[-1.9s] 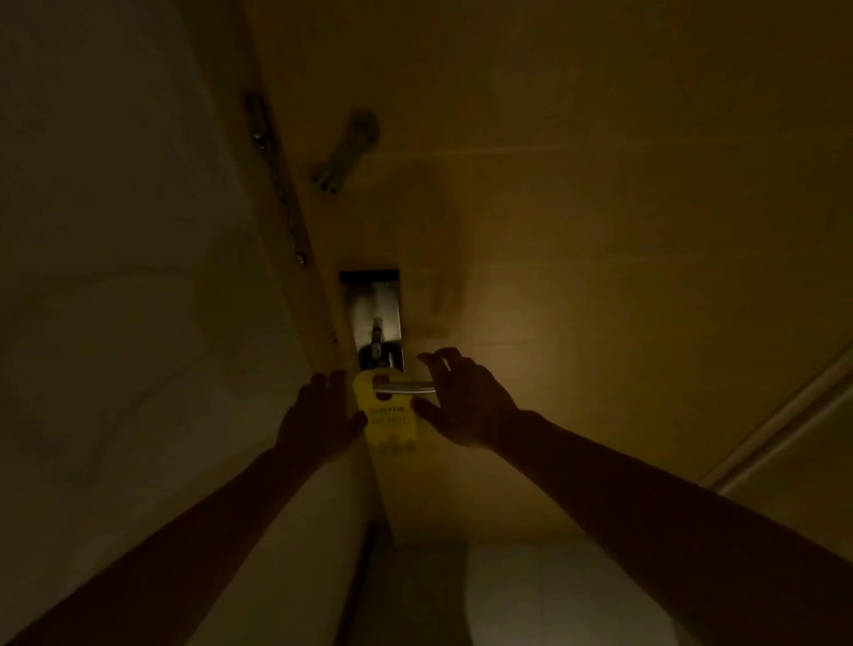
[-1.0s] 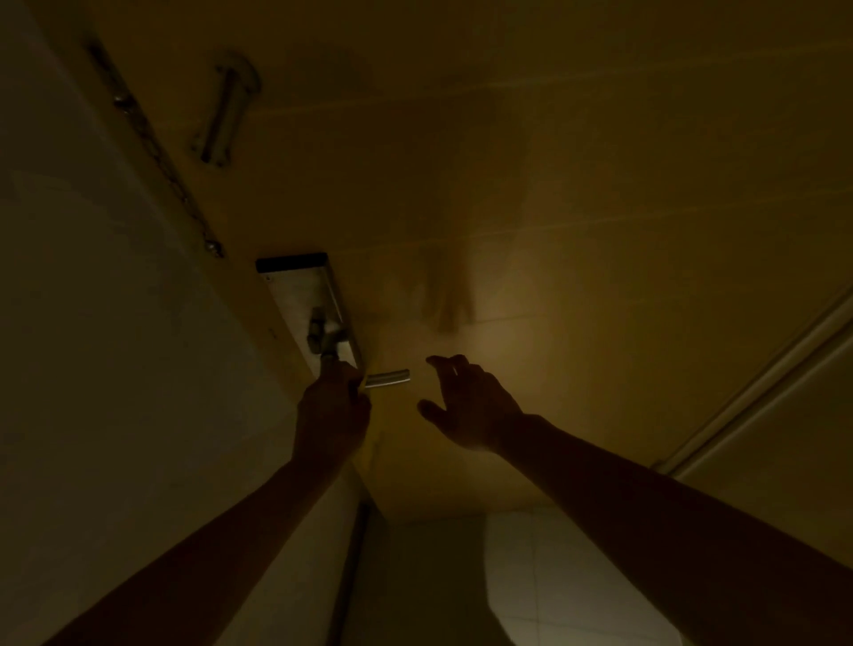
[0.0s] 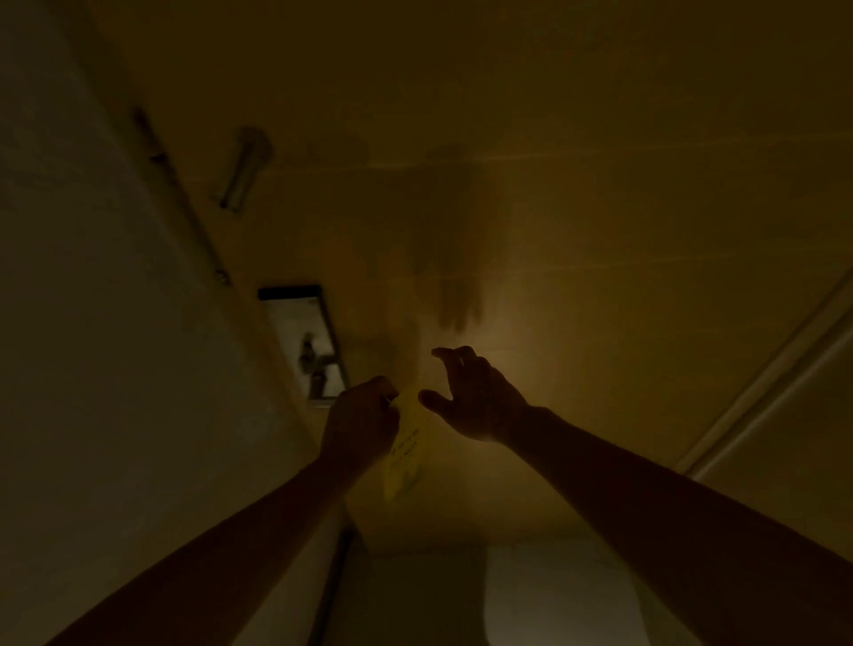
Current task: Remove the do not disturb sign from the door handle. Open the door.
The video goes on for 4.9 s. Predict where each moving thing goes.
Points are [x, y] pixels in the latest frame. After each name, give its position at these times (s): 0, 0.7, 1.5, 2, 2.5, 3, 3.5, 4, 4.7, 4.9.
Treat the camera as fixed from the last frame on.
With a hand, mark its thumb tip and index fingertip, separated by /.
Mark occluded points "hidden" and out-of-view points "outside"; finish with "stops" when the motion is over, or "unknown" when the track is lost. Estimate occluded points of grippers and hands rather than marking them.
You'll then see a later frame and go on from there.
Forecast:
yellow do not disturb sign: [407, 450] [210, 524] outside outside outside outside hidden outside outside outside
wooden door with lever handles: [507, 266] [446, 280] [475, 324] [540, 422] [673, 600] outside outside outside outside outside
left hand: [395, 400]/[397, 401] [190, 466]/[202, 460] [139, 623]/[156, 620] outside outside outside unknown
right hand: [420, 391]/[435, 343] [296, 437]/[319, 386] [304, 560]/[327, 491] outside outside unknown

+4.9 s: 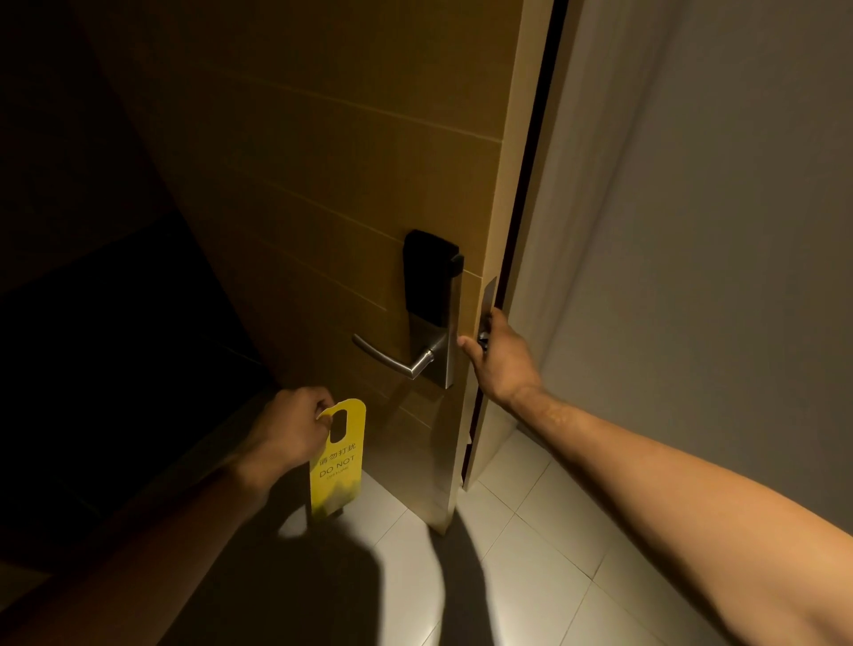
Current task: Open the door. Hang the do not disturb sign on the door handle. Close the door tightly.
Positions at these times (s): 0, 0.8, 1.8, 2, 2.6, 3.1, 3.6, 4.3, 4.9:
yellow do not disturb sign: [337, 459] [308, 451] [310, 380] [322, 381] [324, 383] [379, 407] [403, 399] stops
wooden door with lever handles: [360, 213] [332, 187] [362, 201] [362, 201] [362, 201] [362, 201] [362, 201] [338, 145] [324, 34]
left hand: [331, 415]/[334, 414] [302, 400]/[310, 399] [322, 317]/[332, 311] [342, 316]/[354, 312] [352, 319]/[364, 319] [392, 347]/[390, 356] [405, 344]/[388, 354] [402, 268]/[389, 263] [360, 55]/[384, 34]
right hand: [458, 337]/[475, 311] [410, 387]/[424, 397] [333, 337]/[330, 350] [348, 342]/[346, 353] [353, 352]/[352, 358] [411, 393]/[407, 389] [433, 369]/[428, 371] [467, 308]/[463, 326] [436, 99]/[509, 38]

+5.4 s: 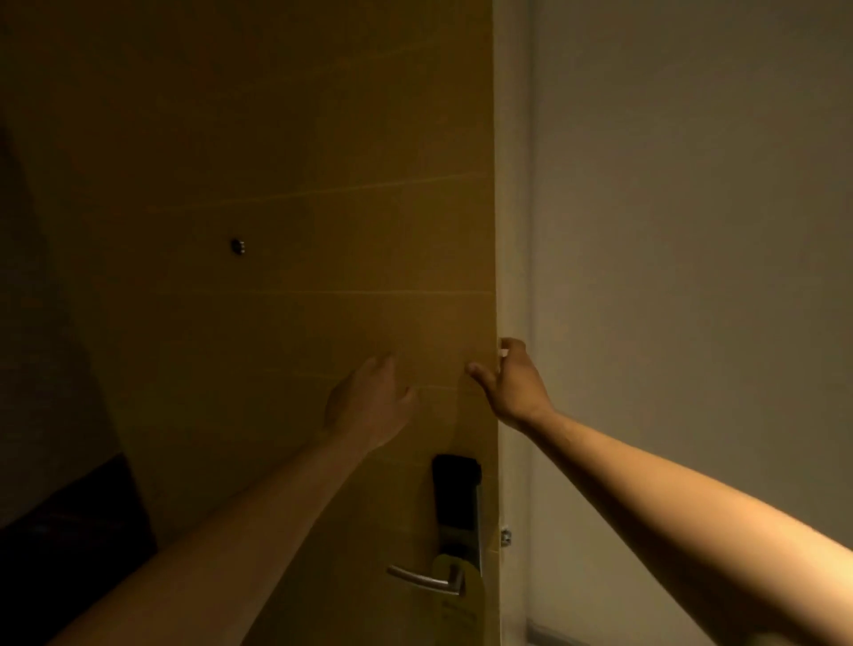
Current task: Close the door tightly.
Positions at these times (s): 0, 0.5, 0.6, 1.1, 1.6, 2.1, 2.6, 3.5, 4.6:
wooden door with lever handles: [300, 366] [288, 382] [281, 384] [255, 394] [111, 455] outside outside outside outside
left hand: [413, 385]/[393, 356] [425, 394]/[383, 349] [424, 391]/[377, 344] [363, 346]/[297, 258] [98, 443]/outside unknown
right hand: [469, 362]/[499, 341] [470, 371]/[491, 356] [474, 372]/[482, 363] [414, 417]/[424, 419] [136, 607]/[187, 551] outside unknown

